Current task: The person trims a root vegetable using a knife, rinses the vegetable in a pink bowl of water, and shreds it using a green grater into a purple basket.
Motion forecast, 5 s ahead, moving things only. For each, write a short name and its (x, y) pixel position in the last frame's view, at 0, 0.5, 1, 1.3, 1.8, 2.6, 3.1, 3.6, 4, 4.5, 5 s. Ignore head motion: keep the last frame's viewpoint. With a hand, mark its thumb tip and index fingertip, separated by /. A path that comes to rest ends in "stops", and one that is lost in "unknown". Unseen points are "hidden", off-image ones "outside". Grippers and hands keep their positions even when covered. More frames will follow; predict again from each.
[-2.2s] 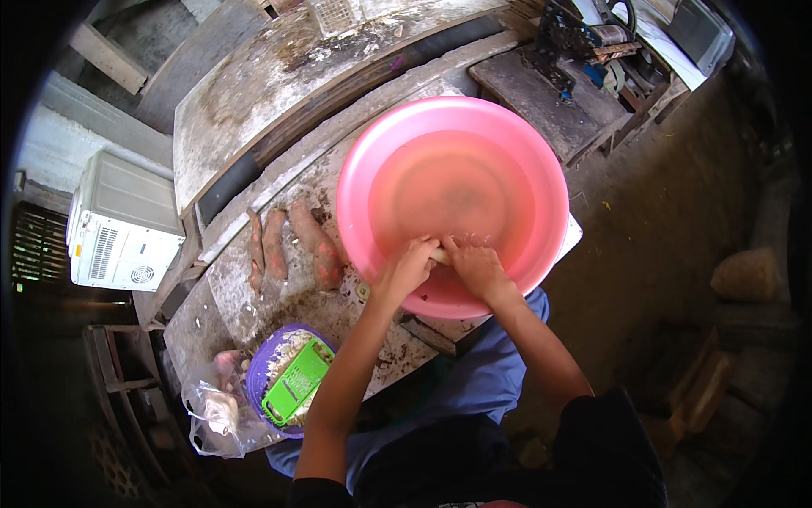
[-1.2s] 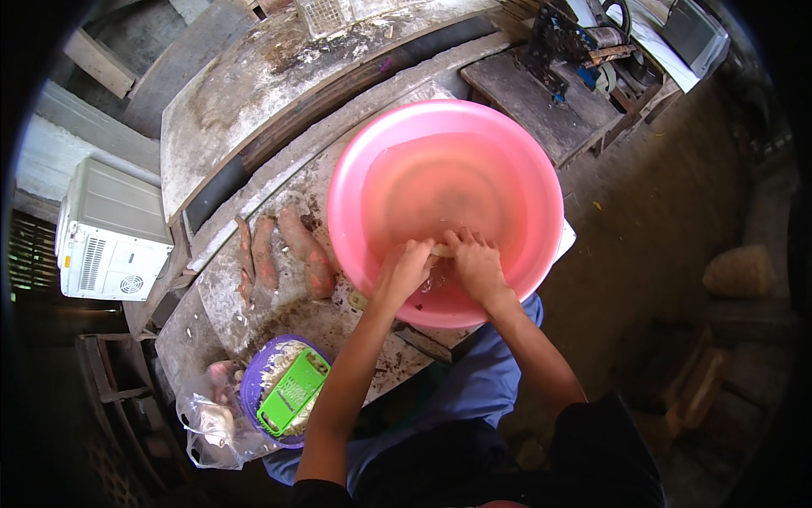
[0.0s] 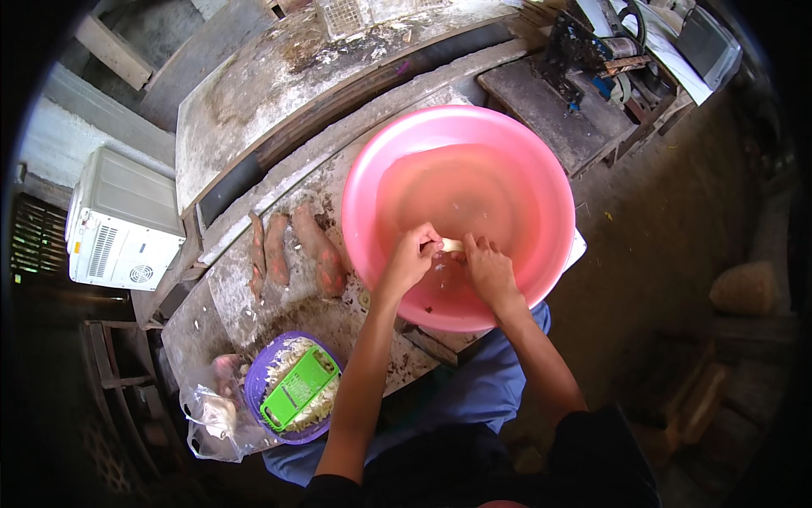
peeled white root vegetable piece: (450, 245) (450, 239) (457, 241) (456, 243) (448, 243) (446, 241) (442, 238) (446, 234) (445, 252) (447, 261) (446, 260)
left hand: (440, 248)/(438, 246) (433, 234)/(437, 235) (442, 240)/(443, 237) (438, 245)/(439, 244) (443, 249)/(434, 250) (438, 246)/(429, 252) (433, 242)/(425, 242) (426, 240)/(418, 244) (442, 260)/(441, 246) (440, 268)/(445, 254) (441, 269)/(449, 252)
right hand: (454, 258)/(471, 251) (454, 255)/(469, 252) (461, 258)/(474, 246) (461, 257)/(473, 245) (459, 261)/(468, 248) (454, 259)/(458, 247) (448, 256)/(454, 244) (448, 252)/(453, 239) (459, 263)/(460, 246) (462, 263)/(461, 250) (464, 270)/(463, 255)

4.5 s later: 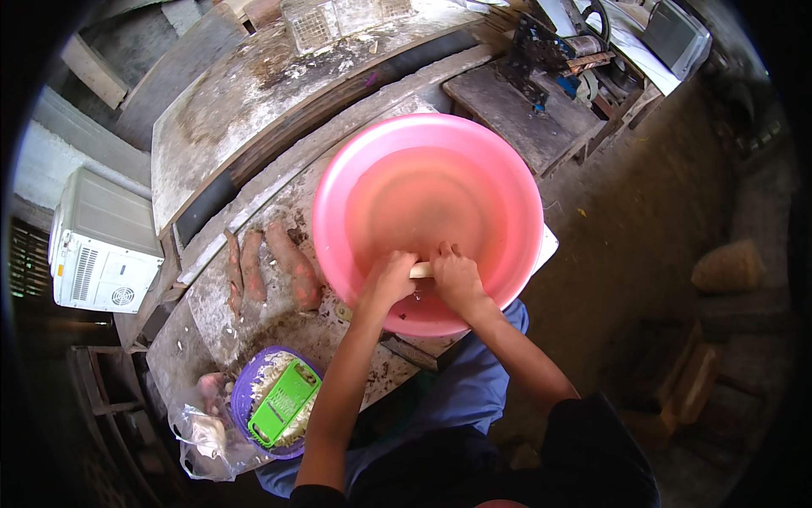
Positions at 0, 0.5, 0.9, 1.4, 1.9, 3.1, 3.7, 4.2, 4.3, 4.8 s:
peeled white root vegetable piece: (421, 269) (420, 268) (419, 271) (402, 248) (387, 283) (349, 311) (346, 311) (343, 336) (339, 339) (350, 333)
green plastic grater: (284, 403) (284, 403) (284, 403) (284, 403) (284, 403) (328, 331) (306, 361) (306, 358) (303, 367) (316, 369)
left hand: (414, 276)/(418, 262) (416, 277)/(422, 260) (413, 279)/(422, 265) (402, 254)/(396, 238) (375, 295)/(367, 281) (339, 358)/(307, 329) (329, 383)/(272, 330) (295, 368)/(280, 338) (298, 380)/(286, 344) (315, 371)/(307, 341)
right hand: (436, 270)/(434, 257) (438, 276)/(436, 262) (440, 288)/(435, 265) (423, 254)/(418, 234) (410, 298)/(417, 282) (356, 322)/(349, 304) (352, 323)/(346, 310) (348, 348)/(339, 332) (344, 352)/(334, 336) (347, 339)/(337, 328)

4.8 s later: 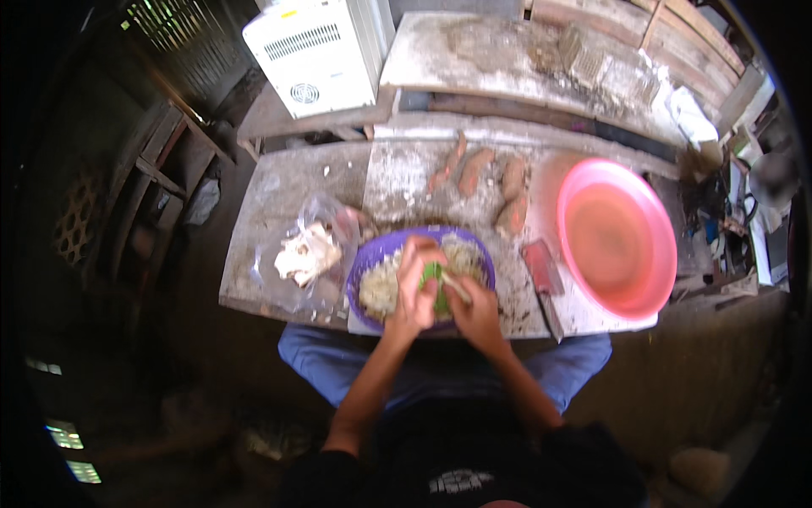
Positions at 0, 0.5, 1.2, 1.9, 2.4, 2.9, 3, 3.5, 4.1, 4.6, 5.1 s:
peeled white root vegetable piece: (454, 286) (448, 284) (445, 283) (438, 296) (450, 289) (452, 293) (448, 292) (450, 294) (460, 294) (455, 282) (451, 281)
left hand: (437, 286)/(441, 261) (413, 279)/(423, 261) (418, 269)/(431, 248) (410, 275)/(429, 252) (426, 274)/(441, 245) (415, 277)/(433, 249) (422, 280)/(439, 251) (428, 281)/(444, 249) (440, 275)/(453, 244) (441, 272)/(455, 244) (432, 279)/(444, 248)
right hand: (447, 289)/(449, 275) (440, 296)/(442, 285) (438, 298)/(440, 284) (434, 310)/(435, 298) (443, 298)/(447, 285) (447, 301)/(448, 288) (444, 300)/(444, 281) (448, 303)/(449, 291) (458, 301)/(465, 287) (462, 271)/(466, 288) (454, 268)/(453, 287)

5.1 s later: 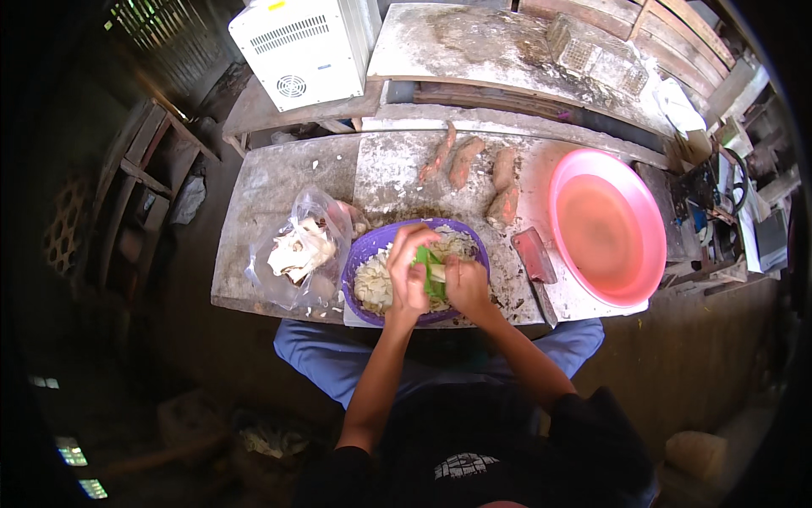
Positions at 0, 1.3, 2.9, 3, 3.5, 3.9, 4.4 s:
left hand: (423, 271)/(434, 239) (412, 258)/(423, 228) (413, 269)/(429, 236) (412, 269)/(428, 237) (412, 264)/(430, 234) (404, 266)/(414, 234) (407, 261)/(418, 233)

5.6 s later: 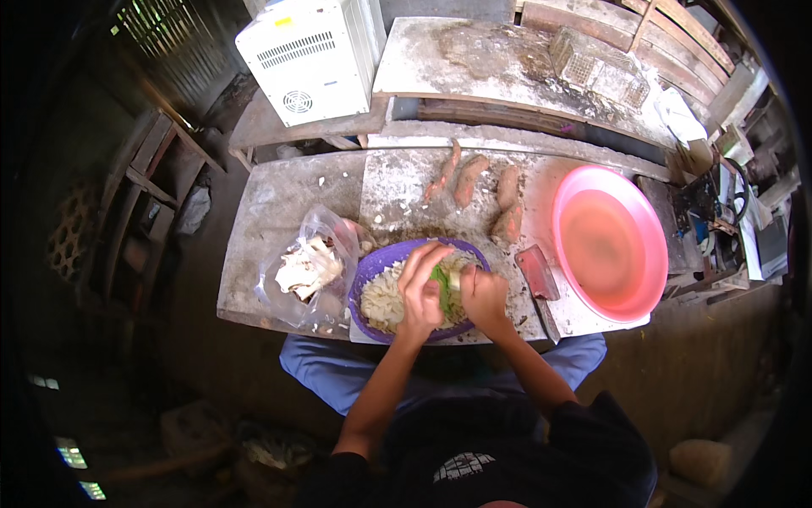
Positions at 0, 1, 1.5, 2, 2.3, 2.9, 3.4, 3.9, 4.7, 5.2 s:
peeled white root vegetable piece: (458, 279) (433, 271) (440, 279) (439, 284) (437, 285) (431, 290) (428, 288) (425, 277) (437, 287) (456, 280)
green plastic grater: (441, 286) (429, 281) (431, 279) (435, 283) (429, 284) (425, 285) (419, 283) (419, 279) (431, 285) (432, 285)
left hand: (437, 284)/(446, 251) (421, 281)/(433, 247) (414, 276)/(426, 240) (424, 278)/(434, 242) (419, 282)/(429, 252) (421, 279)/(428, 251) (406, 283)/(419, 254) (410, 276)/(420, 246) (422, 282)/(429, 248) (418, 285)/(427, 250)
right hand: (463, 275)/(466, 294) (442, 259)/(445, 280) (445, 270)/(450, 290) (445, 278)/(449, 295) (443, 275)/(446, 292) (442, 278)/(447, 297) (436, 277)/(442, 296) (434, 262)/(438, 284) (441, 277)/(450, 296) (459, 273)/(464, 285)

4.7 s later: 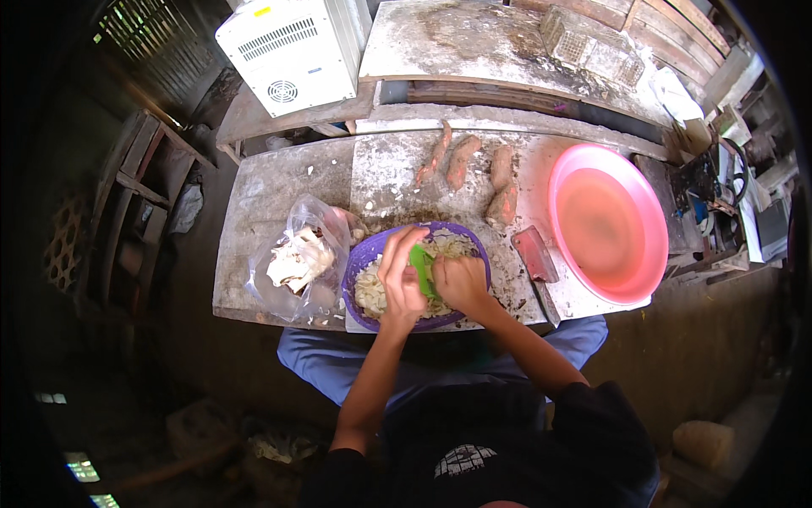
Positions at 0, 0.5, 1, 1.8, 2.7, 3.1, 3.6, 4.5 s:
peeled white root vegetable piece: (431, 272) (450, 264) (424, 275) (439, 273) (442, 271) (430, 265) (438, 264) (440, 269)
right hand: (435, 261)/(445, 281) (453, 257)/(458, 268) (431, 256)/(437, 273) (444, 259)/(453, 280) (440, 268)/(446, 281) (432, 256)/(441, 278) (442, 251)/(450, 272) (440, 263)/(445, 273)

